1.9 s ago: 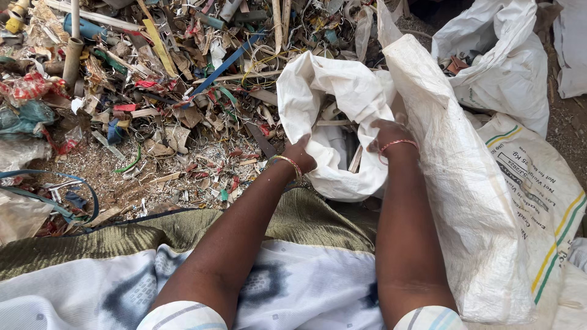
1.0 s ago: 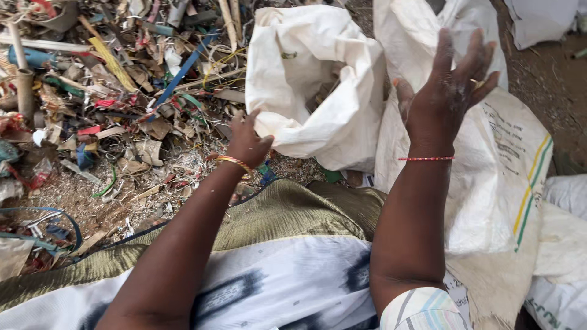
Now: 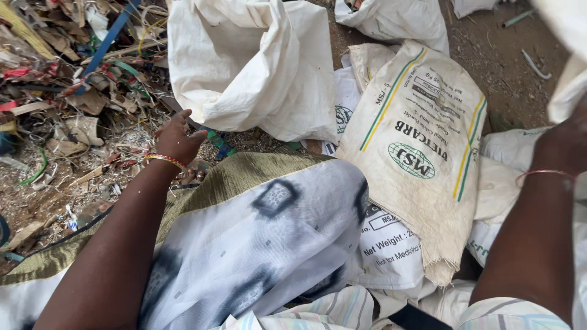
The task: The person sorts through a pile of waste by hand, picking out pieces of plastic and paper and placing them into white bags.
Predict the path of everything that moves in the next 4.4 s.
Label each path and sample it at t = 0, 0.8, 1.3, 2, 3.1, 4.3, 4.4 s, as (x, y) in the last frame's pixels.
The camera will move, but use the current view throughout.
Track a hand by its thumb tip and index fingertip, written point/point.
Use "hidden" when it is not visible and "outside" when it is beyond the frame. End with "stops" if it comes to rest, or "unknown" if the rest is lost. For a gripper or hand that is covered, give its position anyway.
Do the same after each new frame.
flat empty white sack with green lettering: (567, 55) (316, 131) stops
left hand: (206, 135)/(186, 112) (214, 206)/(211, 195) (125, 203)/(121, 194) (60, 173)/(52, 161) (69, 153)/(67, 139) (69, 161)/(65, 146) (69, 161)/(67, 145)
right hand: (551, 128)/(562, 114) (161, 143)/(146, 123) (178, 172)/(163, 158) (159, 177)/(149, 171) (161, 151)/(159, 156) (224, 147)/(230, 130) (214, 146)/(220, 124)

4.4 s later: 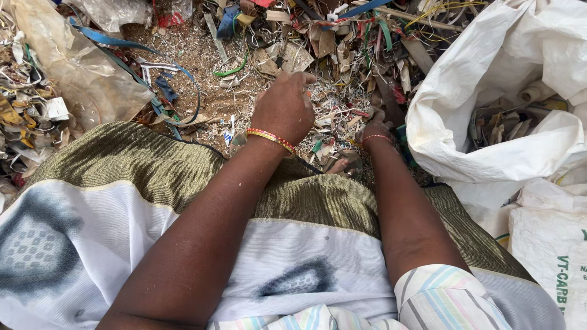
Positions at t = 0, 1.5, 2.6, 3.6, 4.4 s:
handful of small paper and plastic scraps: hidden (322, 110) (235, 38) hidden hidden
left hand: (304, 98)/(310, 81) (309, 107)/(310, 91) (293, 120)/(288, 111) (290, 131)/(288, 113) (296, 132)/(292, 117)
right hand: (361, 133)/(381, 117) (315, 155)/(302, 121) (230, 55)/(221, 23) (339, 121)/(332, 112) (297, 115)/(287, 103)

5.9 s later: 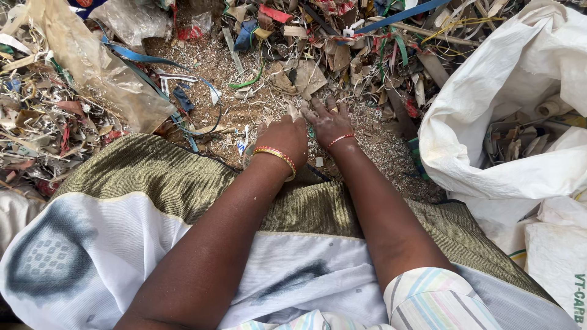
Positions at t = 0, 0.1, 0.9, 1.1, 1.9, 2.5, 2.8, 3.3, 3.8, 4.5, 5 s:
green and tan twine strands: (249, 82) (249, 82) (249, 82) (257, 77) (285, 63) (352, 61) (318, 84) (327, 88) (346, 100) (328, 97) (337, 99)
torn brown cardboard piece: (309, 78) (309, 78) (309, 78) (309, 78) (305, 85) (366, 102) (412, 106) (393, 98) (315, 79) stops
left hand: (299, 139)/(298, 122) (297, 138)/(296, 123) (258, 88)/(230, 65) (289, 90)/(266, 59) (297, 78)/(284, 66) (347, 88)/(346, 74) (327, 105)/(328, 98) (344, 109)/(347, 104) (365, 116)/(369, 111) (350, 108)/(353, 102) (361, 111)/(364, 107)
right hand: (315, 117)/(302, 104) (313, 115)/(309, 105) (360, 137)/(364, 124) (363, 136)/(373, 123) (357, 138)/(369, 121) (380, 135)/(368, 116) (416, 140)/(406, 114) (413, 122)/(403, 109) (371, 132)/(372, 116) (337, 149)/(345, 113) (322, 147)/(323, 126)

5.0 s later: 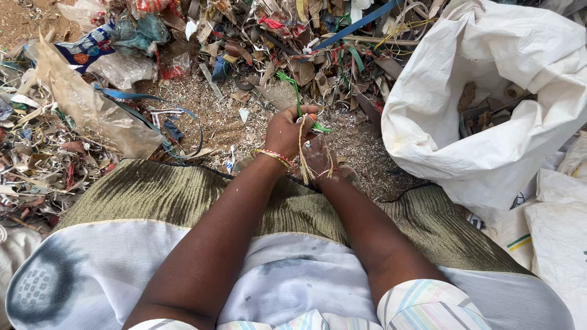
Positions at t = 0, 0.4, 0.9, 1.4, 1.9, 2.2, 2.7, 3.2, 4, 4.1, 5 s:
open white sack with rolled rim: (482, 105) (482, 105) (482, 105) (482, 105) (482, 105) (568, 118) (485, 108) (576, 109) (566, 99) (565, 104) (505, 117)
knife with green and blue taped handle: (377, 126) (377, 126) (377, 126) (377, 126) (377, 126) (377, 126) (376, 139) (463, 145) (454, 129) (450, 135) (367, 156)
green and tan twine strands: (300, 112) (292, 108) (243, 78) (39, 195) stops
left hand: (315, 116)/(319, 112) (304, 112)/(307, 109) (233, 89)/(222, 90) (108, 115)/(70, 97) (304, 170)/(291, 156) (300, 165)/(287, 152) (300, 163)/(286, 149) (308, 168)/(293, 152) (306, 168)/(291, 153) (306, 168)/(291, 152) (295, 166)/(284, 151)
right hand: (300, 160)/(297, 140) (331, 141)/(321, 133) (223, 99)/(214, 79) (204, 141)/(196, 117) (369, 150)/(390, 125) (430, 120)/(425, 122) (392, 146)/(400, 142) (450, 145)/(461, 142) (439, 128)/(445, 127) (435, 128)/(440, 128) (366, 144)/(372, 128)

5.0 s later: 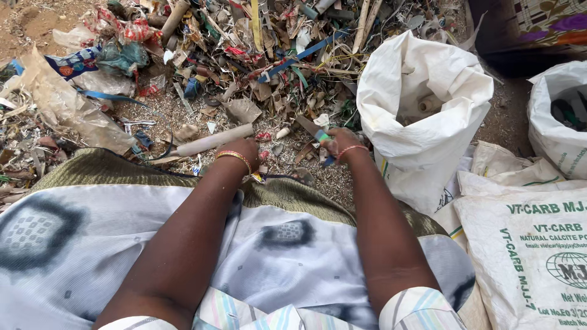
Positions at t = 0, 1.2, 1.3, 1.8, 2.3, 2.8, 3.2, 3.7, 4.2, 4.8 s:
open white sack with rolled rim: (424, 115) (448, 113) (445, 111) (451, 101) (459, 102) (452, 107) (445, 111) (438, 113) (438, 113) (448, 112)
knife with green and blue taped handle: (317, 133) (377, 128) (380, 128) (354, 123) (383, 147) (373, 137) (374, 134) (330, 133) (384, 111) (375, 95)
left hand: (258, 156)/(248, 145) (270, 174)/(267, 166) (271, 174)/(270, 166) (270, 176)/(269, 167) (272, 177)/(271, 165) (272, 180)/(271, 170) (272, 177)/(269, 169) (273, 179)/(267, 169) (277, 179)/(268, 166) (276, 176)/(268, 164)
right hand: (321, 144)/(325, 132) (384, 145)/(389, 144) (382, 146)/(387, 144) (383, 149)/(381, 141) (408, 160)/(414, 162) (394, 154)/(398, 155) (375, 149)/(380, 146) (327, 148)/(327, 134) (377, 132)/(384, 129) (381, 123)/(378, 124)

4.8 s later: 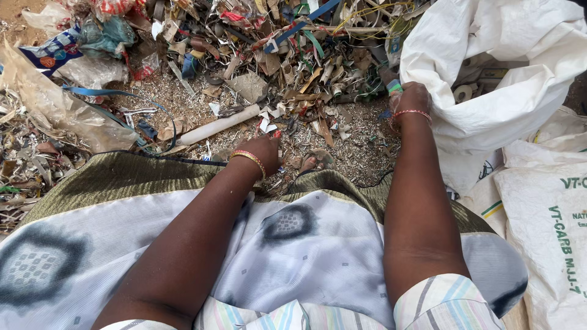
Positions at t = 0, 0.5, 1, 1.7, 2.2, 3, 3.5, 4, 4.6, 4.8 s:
open white sack with rolled rim: (491, 82) (471, 85) stops
knife with green and blue taped handle: (392, 83) (377, 94) (346, 124) (403, 112) (355, 104) (388, 108) (360, 113) (368, 85) (353, 121) (353, 121)
left hand: (282, 164)/(272, 150) (272, 154)/(268, 146) (265, 139)/(263, 121) (267, 142)/(262, 126) (267, 150)/(261, 129) (260, 140)/(255, 127) (259, 140)/(255, 128) (267, 146)/(256, 129) (261, 152)/(256, 132) (258, 145)/(255, 132)
right hand: (404, 90)/(400, 90) (378, 107)/(382, 96) (354, 137)/(353, 124) (404, 119)/(411, 111) (363, 118)/(367, 111) (396, 117)/(399, 110) (364, 123)/(366, 116) (381, 106)/(381, 90) (296, 126)/(296, 101) (298, 120)/(300, 104)

